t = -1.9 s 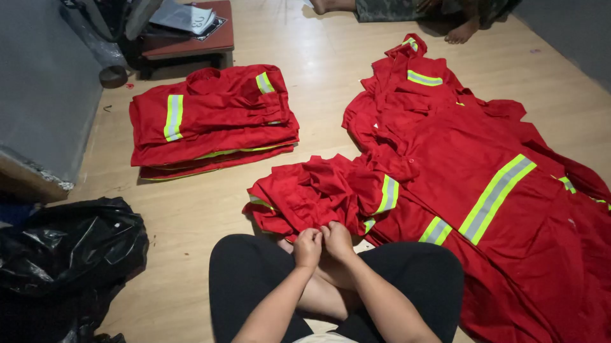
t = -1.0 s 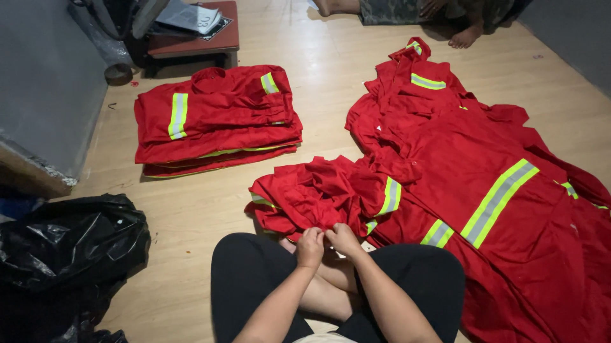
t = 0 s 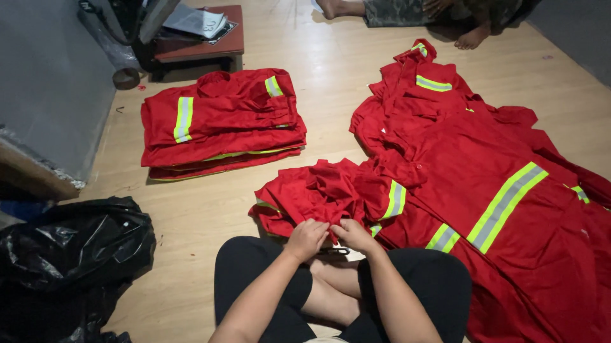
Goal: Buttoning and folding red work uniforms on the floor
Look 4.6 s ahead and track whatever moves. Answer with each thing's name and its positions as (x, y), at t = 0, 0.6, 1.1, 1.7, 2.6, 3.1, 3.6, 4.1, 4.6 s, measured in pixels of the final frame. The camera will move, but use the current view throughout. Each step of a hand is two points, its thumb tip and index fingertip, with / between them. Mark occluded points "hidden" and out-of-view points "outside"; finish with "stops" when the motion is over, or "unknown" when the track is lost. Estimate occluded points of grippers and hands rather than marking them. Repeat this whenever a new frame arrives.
red work uniform with reflective stripes: (327, 198) (327, 198) (327, 196) (322, 196) (324, 195) (324, 194) (327, 196) (317, 197) (311, 197)
left hand: (329, 232)/(329, 224) (322, 228)/(318, 232) (321, 201)/(323, 221) (289, 202)/(293, 203) (302, 197)/(303, 204) (310, 201)/(315, 206) (319, 212)/(322, 218) (247, 199)/(229, 214) (310, 220)/(307, 208)
right hand: (332, 222)/(336, 230) (324, 230)/(330, 236) (330, 216)/(330, 214) (323, 231)/(327, 232) (331, 230)/(322, 212) (322, 228)/(315, 213) (322, 225)/(321, 224) (337, 221)/(343, 206) (306, 249)/(302, 242)

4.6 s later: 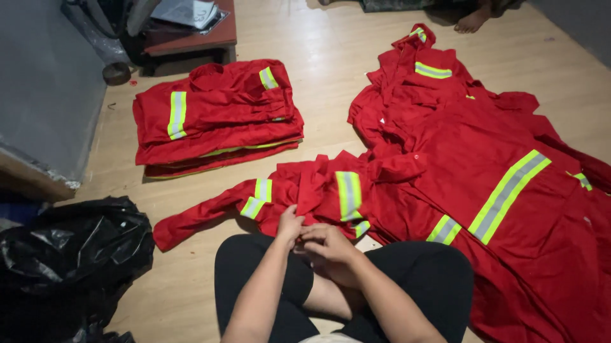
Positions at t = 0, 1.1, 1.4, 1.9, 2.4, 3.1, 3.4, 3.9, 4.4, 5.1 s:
red work uniform with reflective stripes: (307, 193) (309, 193) (307, 198) (289, 183) (285, 183) (276, 185) stops
left hand: (307, 216)/(304, 203) (301, 209)/(304, 205) (333, 258)/(327, 215) (279, 200)/(279, 194) (311, 223)/(301, 190) (273, 198)/(260, 185) (327, 217)/(322, 196) (328, 231)/(340, 213) (319, 222)/(317, 211) (322, 225)/(318, 213)
right hand: (303, 247)/(299, 240) (346, 204)/(337, 220) (366, 194)/(372, 192) (347, 204)/(359, 193) (344, 199)/(353, 200) (325, 212)/(334, 207) (321, 219)/(334, 224) (344, 206)/(365, 203) (320, 215)/(323, 205) (324, 219)/(327, 214)

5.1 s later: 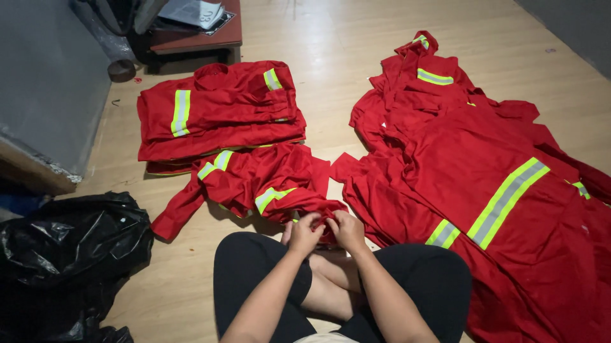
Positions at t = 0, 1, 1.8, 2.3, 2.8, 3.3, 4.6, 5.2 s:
left hand: (324, 226)/(320, 214) (335, 230)/(330, 233) (339, 238)/(333, 240) (339, 237)/(331, 242) (335, 232)/(328, 237) (328, 231)/(338, 222) (321, 225)/(330, 216) (327, 227)/(333, 223)
right hand: (327, 220)/(330, 215) (332, 222)/(336, 226) (336, 231)/(339, 232) (335, 242)/(339, 237) (333, 239)/(336, 233) (336, 240)/(331, 232) (332, 229)/(326, 225) (329, 229)/(327, 225)

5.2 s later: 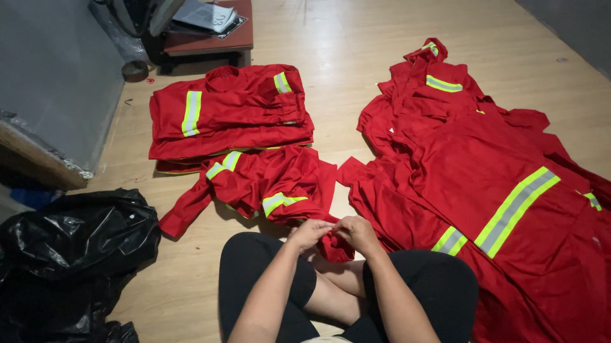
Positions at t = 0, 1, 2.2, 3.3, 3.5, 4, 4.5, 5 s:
red work uniform with reflective stripes: (282, 188) (279, 187) (301, 189) (324, 192) (332, 195) (327, 199) (317, 185) (317, 187)
left hand: (333, 230)/(340, 226) (326, 230)/(331, 227) (307, 208)/(278, 203) (270, 199)/(245, 234) (271, 194)/(272, 200) (211, 162)/(201, 159) (283, 198)/(247, 193) (264, 205)/(250, 208)
right hand: (335, 232)/(333, 228) (334, 234)/(333, 229) (422, 205)/(449, 204) (422, 207)/(410, 194) (417, 200)/(415, 194) (429, 160)/(436, 154) (328, 238)/(337, 214) (358, 208)/(360, 202)

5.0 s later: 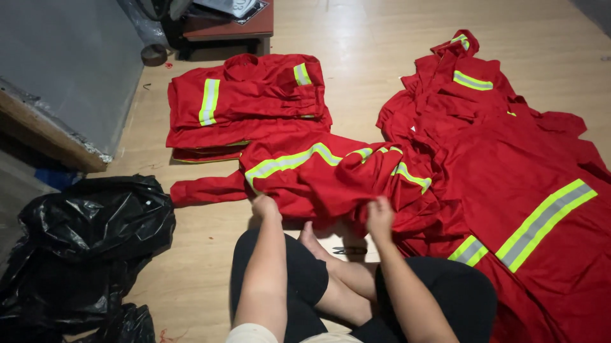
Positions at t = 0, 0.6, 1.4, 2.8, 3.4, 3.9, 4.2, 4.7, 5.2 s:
red work uniform with reflective stripes: (329, 179) (337, 190) (330, 165) (326, 171) (329, 176) (331, 188) (331, 189) (331, 189) (332, 180)
left hand: (274, 194)/(260, 195) (322, 204)/(323, 199) (312, 211)/(310, 207) (268, 189)/(265, 194) (265, 191)/(257, 189) (262, 189)/(251, 187) (278, 197)/(271, 184) (289, 200)/(281, 185) (264, 190)/(266, 176)
right hand: (370, 203)/(372, 197) (331, 240)/(335, 238) (366, 199)/(366, 182) (371, 199)/(374, 201) (402, 207)/(407, 201) (381, 221)/(391, 210) (366, 241)/(365, 218) (358, 247)/(357, 232) (411, 205)/(411, 196)

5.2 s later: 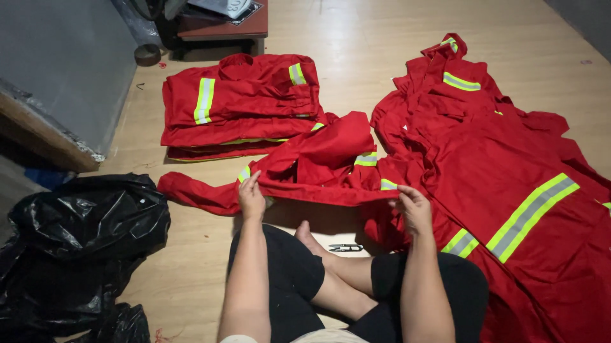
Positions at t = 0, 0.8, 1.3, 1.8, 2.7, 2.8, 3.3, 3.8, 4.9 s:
left hand: (256, 184)/(258, 170) (261, 191)/(261, 185) (311, 204)/(314, 210) (315, 216)/(312, 217) (324, 226)/(325, 223) (324, 230)/(324, 226) (325, 227)/(326, 219) (327, 223)/(324, 226) (324, 224)/(326, 221)
right hand: (399, 196)/(398, 188) (394, 196)/(397, 194) (319, 239)/(310, 227) (324, 228)/(319, 224) (325, 224)/(330, 229) (324, 226)/(330, 232) (325, 226)/(324, 217) (329, 230)/(336, 229) (328, 227)/(326, 222)

